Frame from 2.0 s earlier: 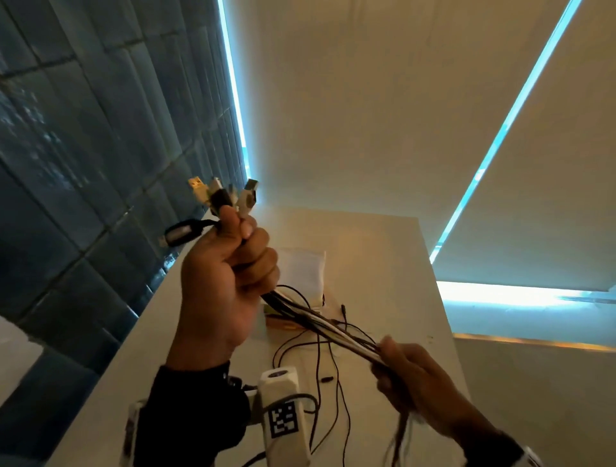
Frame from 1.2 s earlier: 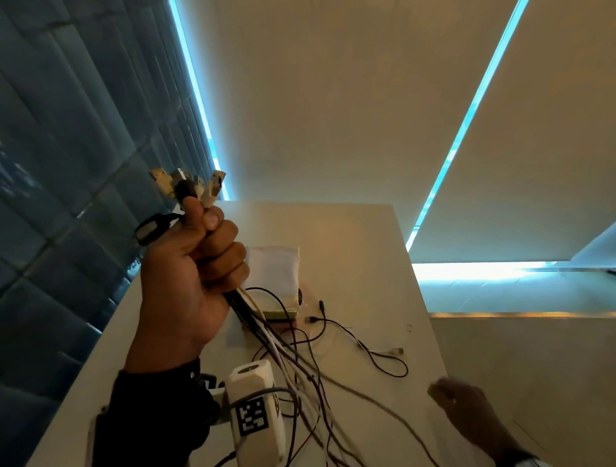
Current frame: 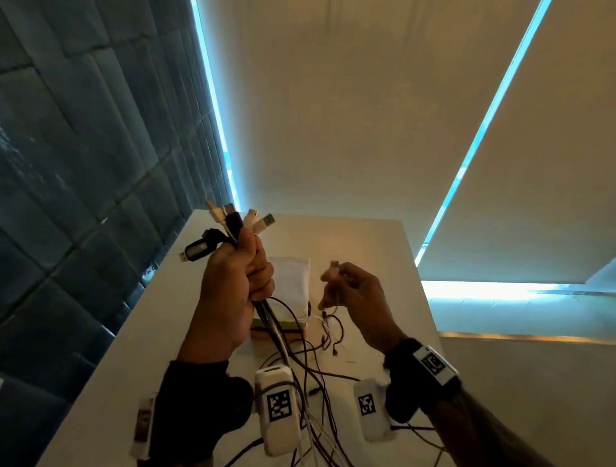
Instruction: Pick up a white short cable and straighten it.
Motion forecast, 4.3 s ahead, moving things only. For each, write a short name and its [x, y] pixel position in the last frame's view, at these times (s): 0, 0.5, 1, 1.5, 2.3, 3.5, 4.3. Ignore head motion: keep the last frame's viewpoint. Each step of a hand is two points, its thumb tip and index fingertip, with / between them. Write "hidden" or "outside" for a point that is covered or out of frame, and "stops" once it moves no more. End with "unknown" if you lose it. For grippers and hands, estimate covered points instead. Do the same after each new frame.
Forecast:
bundle of black and white data cables: [260, 306] [261, 317] [243, 298] [221, 299] [195, 322] [127, 342] [254, 317]
short white cable: [330, 313] [291, 332] [274, 284] [287, 309] hidden hidden hidden
short black cable: [287, 307] [287, 307] [287, 307] [287, 307] [287, 307] [211, 314] [282, 308]
left hand: [249, 227]/[255, 254] [262, 241]/[268, 261] [220, 226]/[237, 233] [178, 208]/[197, 232] [141, 231]/[156, 260] [109, 270]/[112, 288] [238, 233]/[264, 256]
right hand: [329, 274]/[322, 280] [279, 265]/[277, 275] [290, 284]/[286, 301] [319, 316]/[316, 331] [269, 331]/[277, 380] [228, 313]/[219, 316] [292, 311]/[287, 328]

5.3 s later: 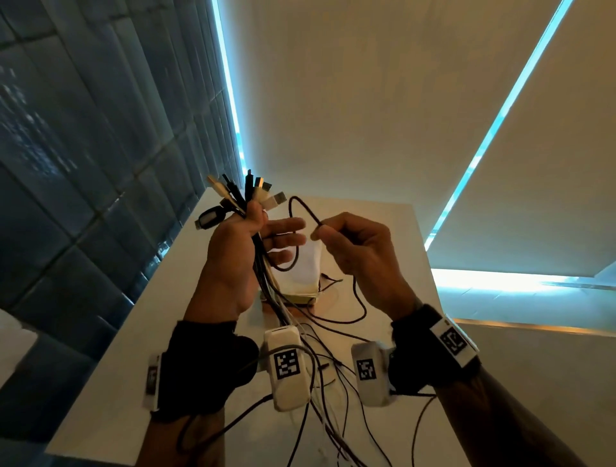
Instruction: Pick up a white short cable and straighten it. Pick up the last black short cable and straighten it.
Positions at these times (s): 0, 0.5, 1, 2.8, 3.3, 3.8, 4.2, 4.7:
bundle of black and white data cables: [267, 284] [270, 277] [271, 283] [295, 272] [301, 276] [326, 303] [308, 299] [301, 290]
short black cable: [318, 221] [323, 272] [335, 265] [389, 337] hidden hidden hidden hidden
short black cable: hidden hidden hidden [376, 383] [376, 383] [376, 386] [375, 388] [379, 315]
left hand: [255, 201]/[281, 201] [249, 193]/[261, 215] [262, 196]/[271, 221] [277, 181]/[288, 206] [271, 184]/[280, 208] [314, 207]/[320, 233] [296, 195]/[300, 221] [299, 199]/[298, 222]
right hand: [324, 229]/[317, 236] [333, 274]/[329, 289] [344, 267]/[341, 280] unknown

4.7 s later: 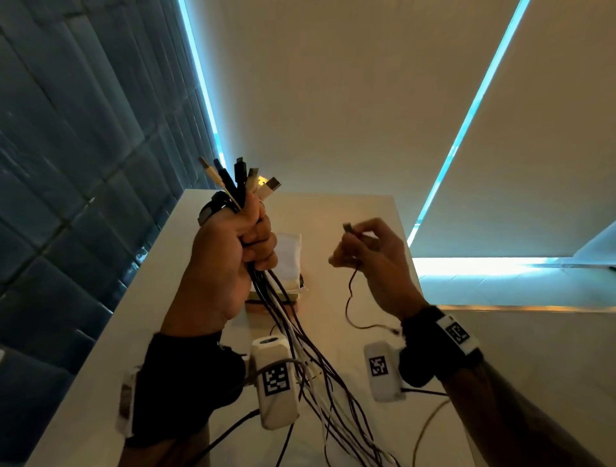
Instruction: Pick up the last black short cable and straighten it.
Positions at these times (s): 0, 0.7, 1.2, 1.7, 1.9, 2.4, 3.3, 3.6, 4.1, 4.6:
bundle of black and white data cables: [265, 287] [283, 288] [252, 273] [257, 275] [247, 284] [218, 299] [252, 298] [258, 292] [249, 284] [234, 261]
short black cable: [348, 306] [310, 298] [307, 304] hidden hidden hidden hidden hidden hidden hidden
thin black cable: [323, 437] [323, 437] [323, 437] [323, 437] [323, 437] [300, 336] [269, 275] [270, 279] [263, 255] [319, 302]
left hand: [258, 194]/[258, 218] [298, 207]/[306, 229] [215, 170]/[236, 203] [216, 178]/[234, 211] [197, 186]/[214, 215] [190, 199]/[200, 229] [277, 221]/[274, 240] [291, 225]/[286, 233] [242, 196]/[255, 226] [203, 168]/[213, 192]
right hand: [347, 237]/[352, 236] [314, 211]/[308, 215] [315, 305]/[320, 328] [276, 278]/[276, 307] [306, 286]/[304, 336] [307, 367]/[311, 368] [296, 237]/[299, 242] [294, 217]/[292, 229] [271, 258]/[269, 268] [349, 317]/[361, 340]

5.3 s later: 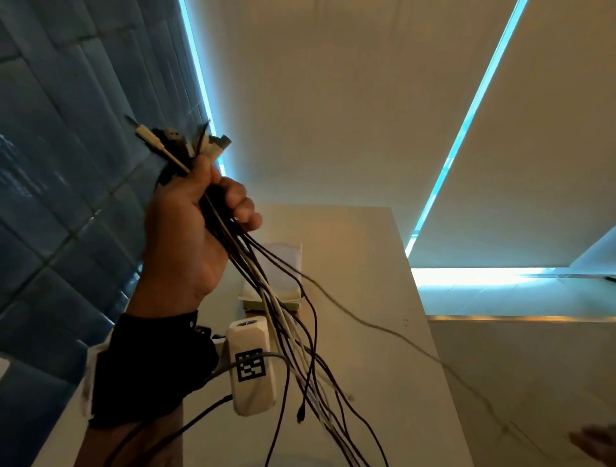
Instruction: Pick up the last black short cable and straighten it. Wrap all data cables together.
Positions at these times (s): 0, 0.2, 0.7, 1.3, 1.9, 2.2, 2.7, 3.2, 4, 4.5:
bundle of black and white data cables: [241, 255] [312, 253] [287, 220] [331, 236] [287, 255] [327, 295] [347, 268] [347, 288] [309, 238] [285, 236]
left hand: [209, 159]/[221, 182] [312, 154]/[313, 180] [262, 116]/[263, 137] [316, 144]/[328, 161] [259, 194]/[258, 198] [323, 246]/[318, 262] [384, 308]/[384, 293] [377, 309]/[388, 318] [336, 221]/[332, 252] [309, 211]/[305, 226]
right hand: [562, 404]/[557, 408] [447, 314]/[430, 267] [432, 349]/[426, 404] [398, 229]/[366, 224] [361, 299]/[382, 332] [401, 234]/[413, 253] [357, 196]/[359, 206] [349, 220]/[349, 229] [350, 244]/[340, 228] [306, 294]/[295, 247]

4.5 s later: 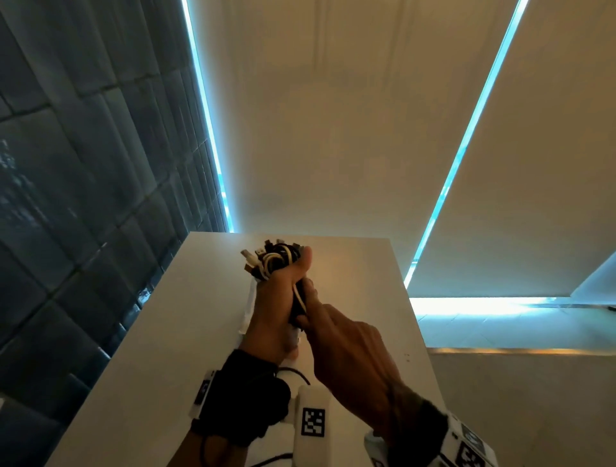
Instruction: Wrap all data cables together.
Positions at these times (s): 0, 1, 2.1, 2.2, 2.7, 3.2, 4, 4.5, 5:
bundle of black and white data cables: [287, 274] [288, 289] [309, 292] [306, 291] [302, 290] [278, 283] [264, 269] [251, 257] [247, 272]
left hand: [310, 251]/[306, 264] [303, 251]/[296, 261] [349, 308]/[345, 294] [350, 307]/[341, 294] [336, 287]/[330, 292] [308, 267]/[290, 287] [283, 239]/[284, 253] [259, 217]/[255, 236] [246, 225]/[251, 247]
right hand: [307, 332]/[297, 285] [302, 336]/[300, 357] [330, 268]/[327, 258] [324, 264]/[325, 249] [320, 266]/[331, 246] [365, 274]/[342, 284] [282, 308]/[275, 280] [290, 305]/[264, 326] [293, 336]/[294, 357]

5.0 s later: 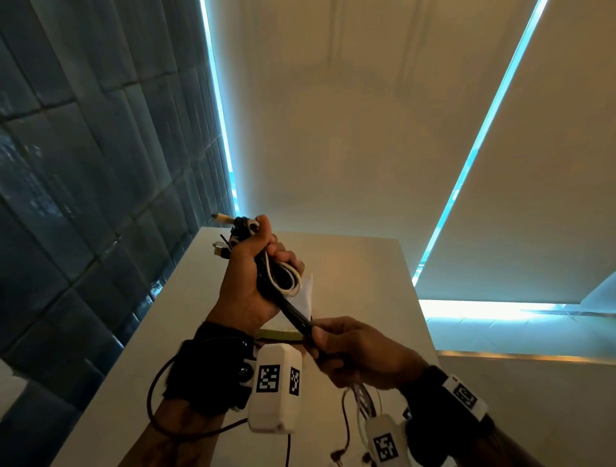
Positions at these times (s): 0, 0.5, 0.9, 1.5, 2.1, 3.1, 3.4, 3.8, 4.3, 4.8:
bundle of black and white data cables: [267, 265] [294, 288] [300, 289] [268, 283] [282, 272] [267, 272] [268, 273] [281, 293] [292, 303] [303, 302]
left hand: [267, 218]/[271, 240] [329, 280]/[325, 280] [332, 319]/[333, 310] [294, 268]/[288, 276] [316, 259]/[320, 263] [280, 241]/[282, 248] [288, 246]/[280, 248] [307, 296]/[303, 282] [320, 315]/[340, 288] [333, 310]/[333, 300]
right hand: [310, 328]/[311, 349] [330, 291]/[326, 283] [325, 302]/[326, 272] [371, 245]/[341, 271] [295, 296]/[290, 287] [295, 332]/[299, 330] [306, 337]/[299, 362] [312, 310]/[308, 324] [311, 278]/[323, 273] [321, 287]/[331, 272]

